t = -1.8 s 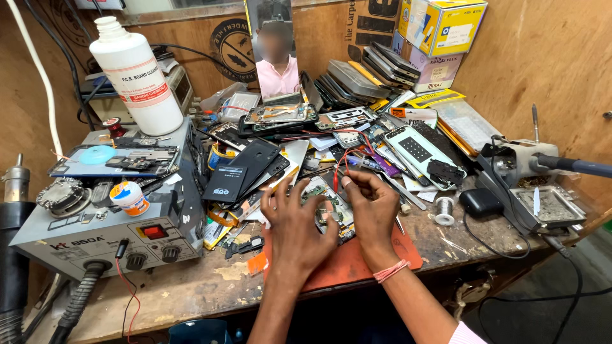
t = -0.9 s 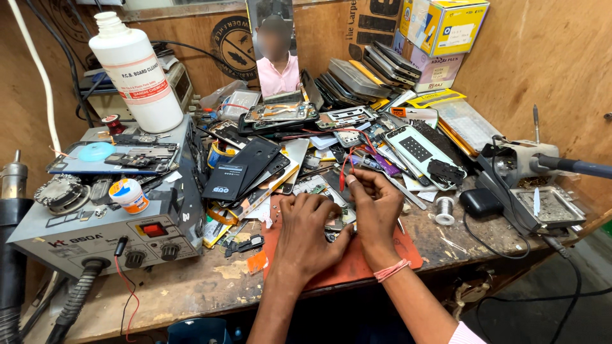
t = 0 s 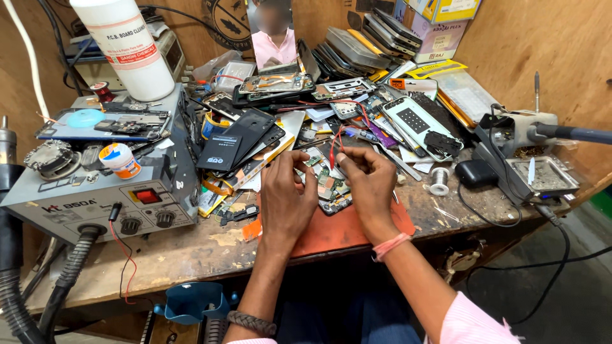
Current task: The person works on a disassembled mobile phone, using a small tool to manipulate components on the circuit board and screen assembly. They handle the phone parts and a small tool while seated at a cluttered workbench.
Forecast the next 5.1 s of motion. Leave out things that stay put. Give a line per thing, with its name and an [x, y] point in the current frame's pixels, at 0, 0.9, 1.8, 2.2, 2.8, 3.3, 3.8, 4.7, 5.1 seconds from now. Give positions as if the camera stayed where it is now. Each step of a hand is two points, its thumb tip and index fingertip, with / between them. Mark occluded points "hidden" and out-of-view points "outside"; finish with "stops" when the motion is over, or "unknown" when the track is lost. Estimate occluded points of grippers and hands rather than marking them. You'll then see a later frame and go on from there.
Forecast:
red and black test leads: [334, 146] [336, 160] stops
left hand: [310, 171]/[305, 159] [334, 181]/[329, 176] stops
right hand: [341, 157]/[342, 153] [342, 180]/[343, 173] [343, 181]/[343, 176] [343, 182]/[345, 176] [344, 180]/[345, 175] [342, 181]/[343, 176] stops

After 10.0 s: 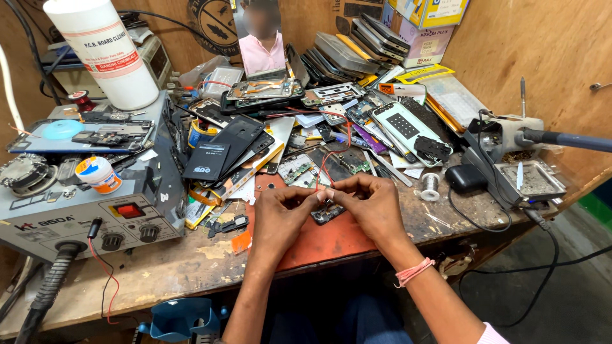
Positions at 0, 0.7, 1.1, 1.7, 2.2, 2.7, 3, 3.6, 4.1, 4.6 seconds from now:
red and black test leads: [322, 170] [323, 170] [323, 170] [324, 169] [310, 148] [294, 140] [286, 143] stops
left hand: [321, 194]/[319, 189] [322, 193]/[320, 190] [320, 193]/[319, 188] [323, 191]/[321, 186] [292, 157]/[291, 164] [285, 136]/[286, 119] [322, 193]/[307, 179] [353, 199]/[343, 190] [358, 193]/[353, 192] [364, 190]/[366, 187]
right hand: [330, 192]/[334, 190] [331, 192]/[333, 189] [332, 193]/[334, 190] [332, 194]/[330, 185] [347, 185]/[344, 174] [353, 178]/[347, 174] [368, 172]/[365, 161] [377, 170]/[368, 157] [405, 166]/[402, 157] [406, 167]/[407, 159]

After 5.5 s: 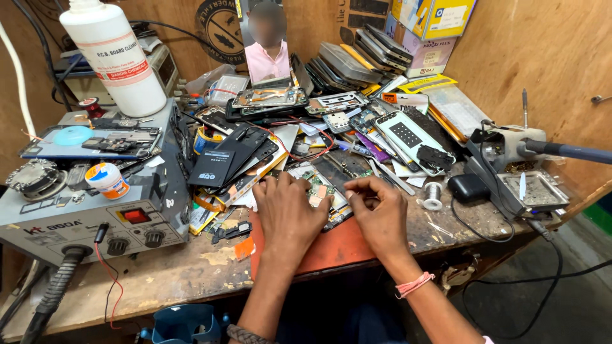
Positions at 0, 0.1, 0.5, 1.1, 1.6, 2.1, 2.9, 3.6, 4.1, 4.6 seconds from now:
green phone circuit board: [318, 195] [317, 194] [317, 187] [318, 190] [319, 190] [304, 175] [305, 173] [308, 179] stops
metal tweezers: [395, 179] [395, 179] [395, 179] [395, 179] [395, 179] [384, 170] [365, 175] [331, 183] stops
left hand: [328, 199]/[305, 189] [328, 199]/[305, 190] [325, 188]/[312, 178] [329, 188]/[321, 183] [327, 184]/[320, 177] [299, 171]/[298, 165] [303, 178]/[302, 163] [312, 177]/[312, 169] stops
right hand: [350, 192]/[348, 185] [345, 195]/[345, 187] [341, 197]/[343, 185] [342, 195]/[340, 188] [338, 196]/[338, 185] [384, 166]/[385, 163] [368, 175]/[372, 171] [331, 190]/[336, 179] stops

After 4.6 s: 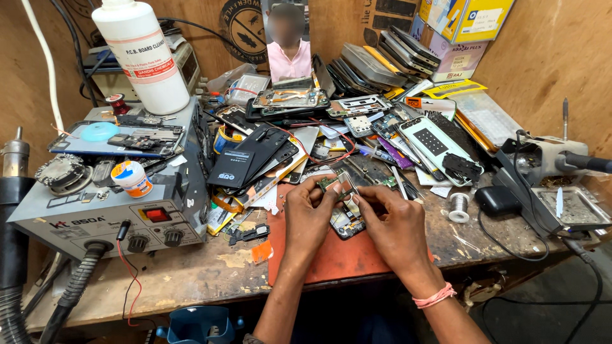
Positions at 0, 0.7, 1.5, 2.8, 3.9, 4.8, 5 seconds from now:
green phone circuit board: [333, 186] [334, 187] [333, 186] [308, 181] hidden hidden [294, 189]
metal tweezers: [356, 192] [356, 192] [354, 192] [369, 173] [373, 188] [415, 188] [431, 180]
left hand: [339, 185]/[338, 176] [337, 185]/[338, 177] [339, 185]/[338, 176] [314, 171]/[312, 161] [321, 187]/[313, 184] [305, 174]/[308, 184] [301, 176]/[304, 192]
right hand: [357, 198]/[361, 190] [357, 197]/[361, 188] [355, 201]/[360, 191] [374, 186]/[376, 176] [351, 209]/[376, 194] [398, 184]/[402, 185] [417, 185]/[425, 187]

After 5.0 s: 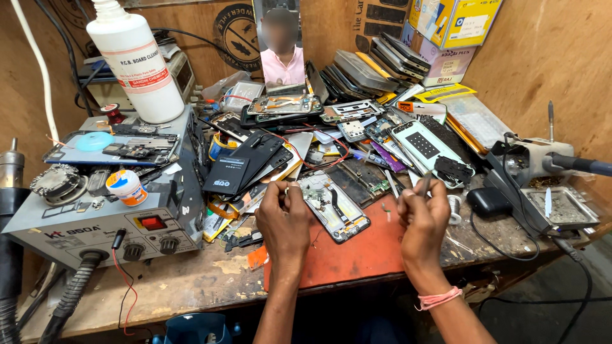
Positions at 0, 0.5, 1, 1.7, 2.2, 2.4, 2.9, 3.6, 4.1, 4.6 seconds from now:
opened phone chassis: [333, 206] [333, 206] [333, 206] [333, 206] [333, 206] [329, 206] [336, 207] [357, 193] [346, 194] [355, 195]
green phone circuit board: [287, 198] [276, 201] [272, 202] [274, 210] hidden hidden hidden hidden hidden hidden
metal tweezers: [422, 186] [373, 208] [347, 214] [345, 215] [359, 202] [359, 202] [371, 202] [407, 192] [388, 197] [402, 188]
left hand: [293, 184]/[297, 201] [268, 183]/[265, 186] [259, 191]/[246, 192] [316, 203]/[323, 190] [317, 202]/[306, 198] [314, 202]/[301, 199] [311, 198]/[304, 199] [319, 199]/[313, 196] [320, 203]/[315, 197] [325, 209]/[328, 190]
right hand: [408, 191]/[415, 193] [361, 207]/[365, 211] [335, 235]/[344, 216] [344, 233]/[351, 217] [337, 220]/[368, 207] [338, 215]/[367, 206] [336, 220]/[370, 203] [370, 199]/[395, 200] [359, 205]/[379, 209] [372, 198]/[389, 190]

